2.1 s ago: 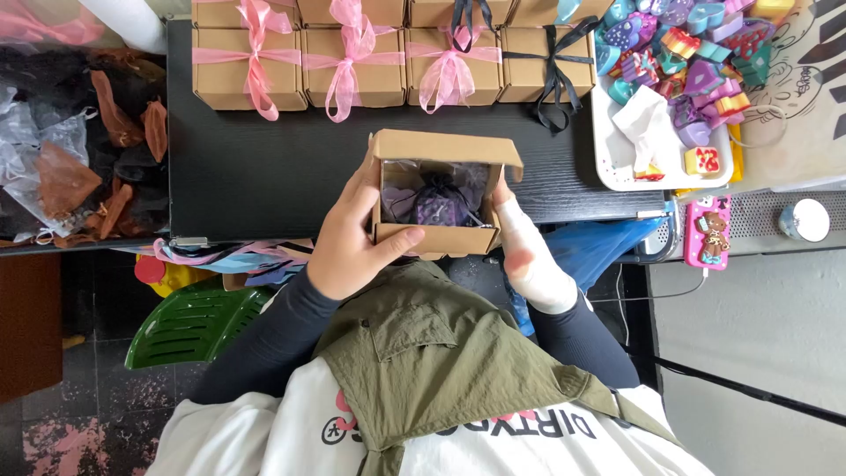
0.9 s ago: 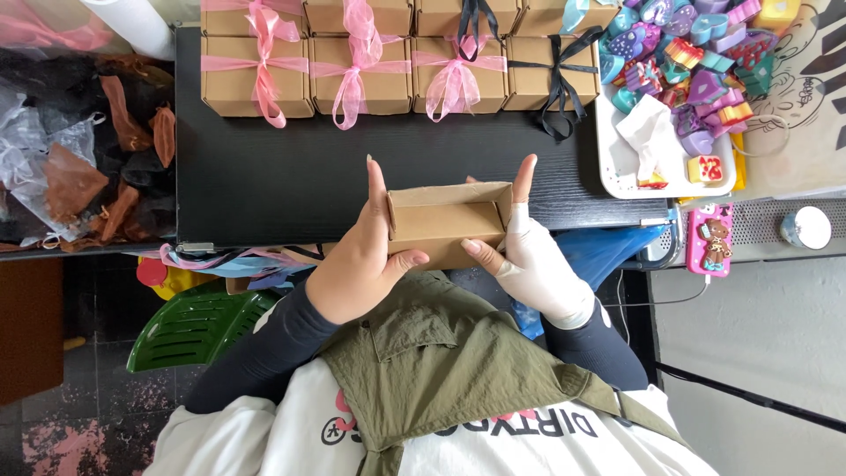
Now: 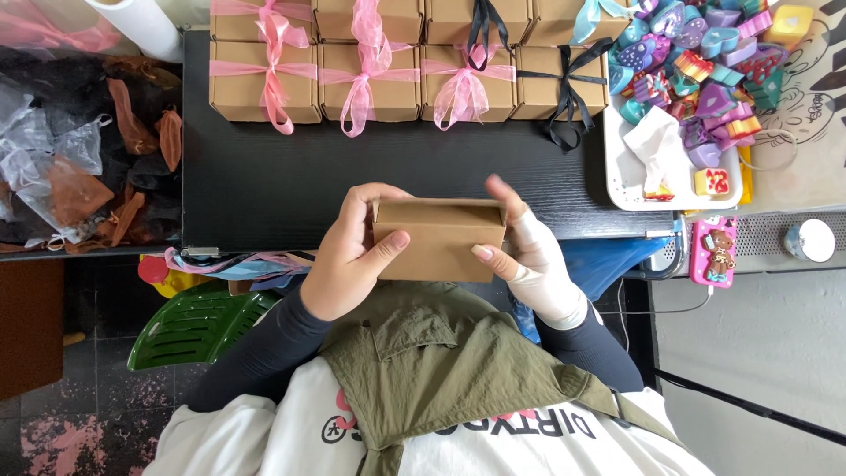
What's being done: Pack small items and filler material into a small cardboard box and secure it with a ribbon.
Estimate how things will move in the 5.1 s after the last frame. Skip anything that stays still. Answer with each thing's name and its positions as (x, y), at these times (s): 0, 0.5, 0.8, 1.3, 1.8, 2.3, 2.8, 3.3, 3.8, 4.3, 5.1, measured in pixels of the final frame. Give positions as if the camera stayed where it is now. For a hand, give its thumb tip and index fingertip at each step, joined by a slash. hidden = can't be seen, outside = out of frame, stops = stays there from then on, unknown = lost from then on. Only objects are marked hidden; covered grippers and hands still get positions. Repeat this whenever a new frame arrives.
small brown cardboard box: (438, 239) (428, 197) (427, 184) (433, 166) (429, 166) (431, 167) (437, 161) stops
black ribbon: hidden hidden hidden (223, 267) (214, 265) (206, 258) (287, 278) (389, 262) (422, 251) (447, 252) (422, 191)
left hand: (407, 236)/(399, 200) (400, 230)/(416, 215) (382, 233)/(384, 212) (197, 272)/(184, 280) (185, 265)/(179, 267) (133, 246)/(134, 257) (280, 322)/(271, 315) (372, 265)/(360, 267) (365, 248)/(366, 253) (324, 253)/(323, 250) (265, 196)/(246, 216)
right hand: (478, 253)/(492, 184) (458, 236)/(440, 209) (429, 240)/(430, 193) (431, 208)/(437, 175) (429, 209)/(434, 175) (431, 208)/(434, 176) (416, 251)/(412, 238) (414, 277)/(404, 275) (484, 258)/(488, 269) (585, 227)/(597, 219) (585, 188)/(596, 203)

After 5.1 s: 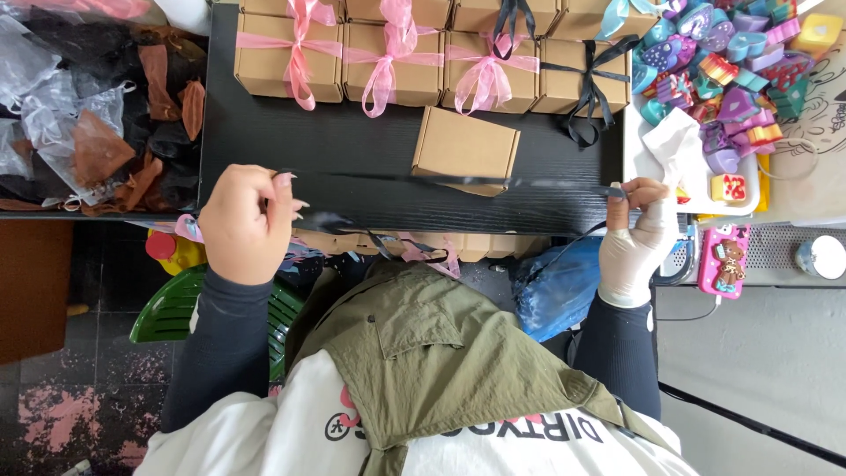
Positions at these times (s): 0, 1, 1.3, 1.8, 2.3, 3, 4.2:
small brown cardboard box: (465, 151) (465, 151) (465, 151) (465, 151) (463, 153) (420, 208) (439, 194)
black ribbon: (452, 180) (358, 249) (389, 245) (407, 240) (377, 261) hidden (499, 204)
left hand: (295, 174)/(277, 193) (308, 240)/(333, 186) (375, 221)/(386, 173) (375, 282)/(376, 196) (357, 247)/(372, 252) (394, 199)/(402, 170) (417, 174)/(369, 82)
right hand: (613, 188)/(624, 203) (567, 210)/(602, 197) (520, 239)/(499, 206) (486, 224)/(492, 241) (468, 194)/(496, 122) (526, 217)/(480, 172) (526, 198)/(547, 163)

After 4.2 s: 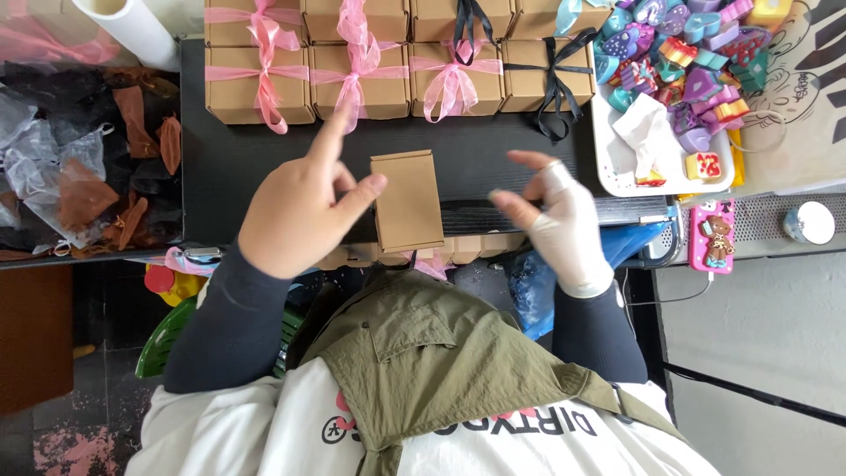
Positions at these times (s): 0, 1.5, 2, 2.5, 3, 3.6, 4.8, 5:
small brown cardboard box: (407, 201) (402, 200) (402, 197) (403, 195) (413, 189) (426, 204) (446, 207) (447, 206)
black ribbon: (469, 205) (529, 199) (530, 185) (516, 201) (412, 227) (442, 231) (439, 207) (438, 204)
left hand: (382, 184)/(328, 100) (431, 261)/(452, 194) (431, 252)/(450, 184) (447, 248)/(449, 176) (438, 189)/(453, 153) (446, 185)/(424, 133) (426, 198)/(427, 162) (423, 198)/(428, 162)
right hand: (494, 196)/(512, 160) (623, 161)/(640, 110) (676, 150)/(679, 91) (639, 190)/(640, 122) (407, 355)/(362, 328) (437, 172)/(438, 132) (456, 214)/(481, 217) (452, 212)/(480, 214)

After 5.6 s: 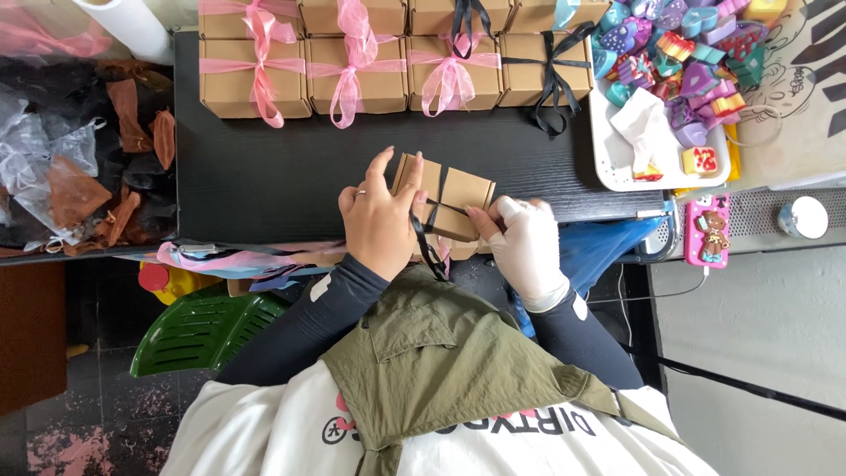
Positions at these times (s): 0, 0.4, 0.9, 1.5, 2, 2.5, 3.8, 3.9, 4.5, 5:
small brown cardboard box: (443, 198) (446, 202) (445, 214) (478, 206) (534, 163) (514, 157) (429, 194) (429, 195) (425, 194) (423, 199)
black ribbon: (438, 202) (434, 204) (440, 219) (473, 190) (503, 166) (486, 166) (428, 192) stops
left hand: (418, 192)/(422, 159) (406, 192)/(411, 158) (387, 185)/(386, 158) (397, 244)/(408, 245) (433, 258)/(454, 249) (450, 259)/(448, 261) (418, 196)/(369, 137) (417, 196)/(368, 138) (479, 259)/(465, 209) (359, 165)/(358, 148)
right hand: (470, 212)/(492, 227) (474, 216)/(480, 234) (482, 229)/(472, 243) (519, 222)/(484, 225) (527, 204)/(502, 214) (510, 205)/(490, 200) (462, 170)/(460, 191) (465, 165)/(461, 189) (473, 162)/(465, 188) (475, 163)/(464, 190)

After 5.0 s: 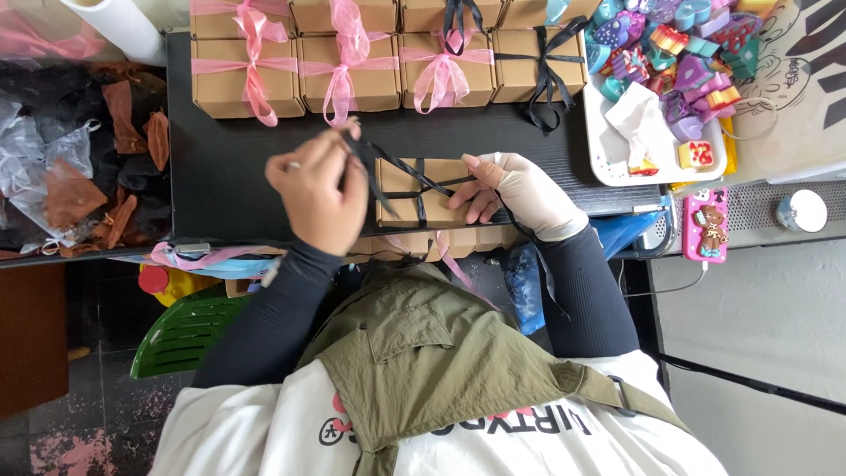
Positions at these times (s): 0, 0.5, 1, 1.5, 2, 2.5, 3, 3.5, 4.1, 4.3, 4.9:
small brown cardboard box: (422, 193) (422, 193) (431, 195) (433, 194) (434, 193) (430, 188) (435, 189) (444, 190) (416, 188) (416, 188) (423, 198)
black ribbon: (423, 186) (422, 188) (430, 191) (429, 195) (429, 191) (430, 186) (436, 186) (442, 190) (412, 184) (413, 187) (419, 196)
left hand: (357, 160)/(355, 143) (310, 133)/(318, 115) (431, 199)/(419, 192) (430, 200)/(411, 193) (422, 183)/(410, 186) (425, 189)/(417, 186) (429, 185)/(420, 185) (457, 197)/(421, 182) (405, 199)/(367, 180) (401, 206)/(375, 209) (386, 203)/(367, 211)
right hand: (472, 156)/(462, 184) (474, 158)/(465, 184) (476, 166)/(462, 193) (489, 114)/(467, 146) (443, 217)/(461, 214) (432, 209)/(438, 191) (458, 207)/(455, 205) (491, 203)/(490, 192) (463, 186)/(468, 166) (436, 193)/(452, 175) (445, 185)/(456, 179)

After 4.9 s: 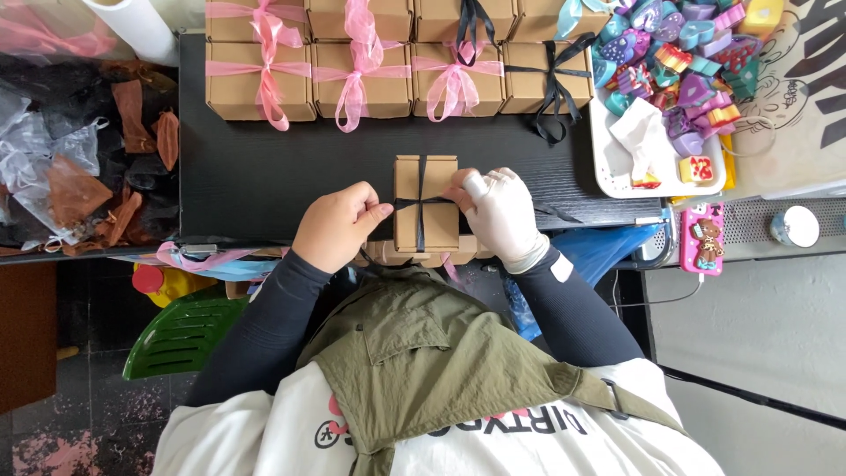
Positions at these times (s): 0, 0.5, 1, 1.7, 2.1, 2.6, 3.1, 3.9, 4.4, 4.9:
left hand: (389, 207)/(369, 214) (369, 258)/(368, 257) (404, 212)/(433, 199) (421, 204)/(424, 197) (423, 204)/(409, 193) (432, 202)/(424, 145) (416, 203)/(420, 205) (422, 210)/(409, 184) (367, 216)/(331, 204) (411, 284)/(405, 171)
right hand: (447, 191)/(459, 185) (451, 206)/(416, 197) (456, 212)/(442, 206) (449, 191)/(440, 177) (455, 201)/(473, 204) (406, 235)/(426, 233) (443, 203)/(456, 209) (423, 217)/(434, 205) (454, 211)/(469, 208) (461, 199)/(454, 190)

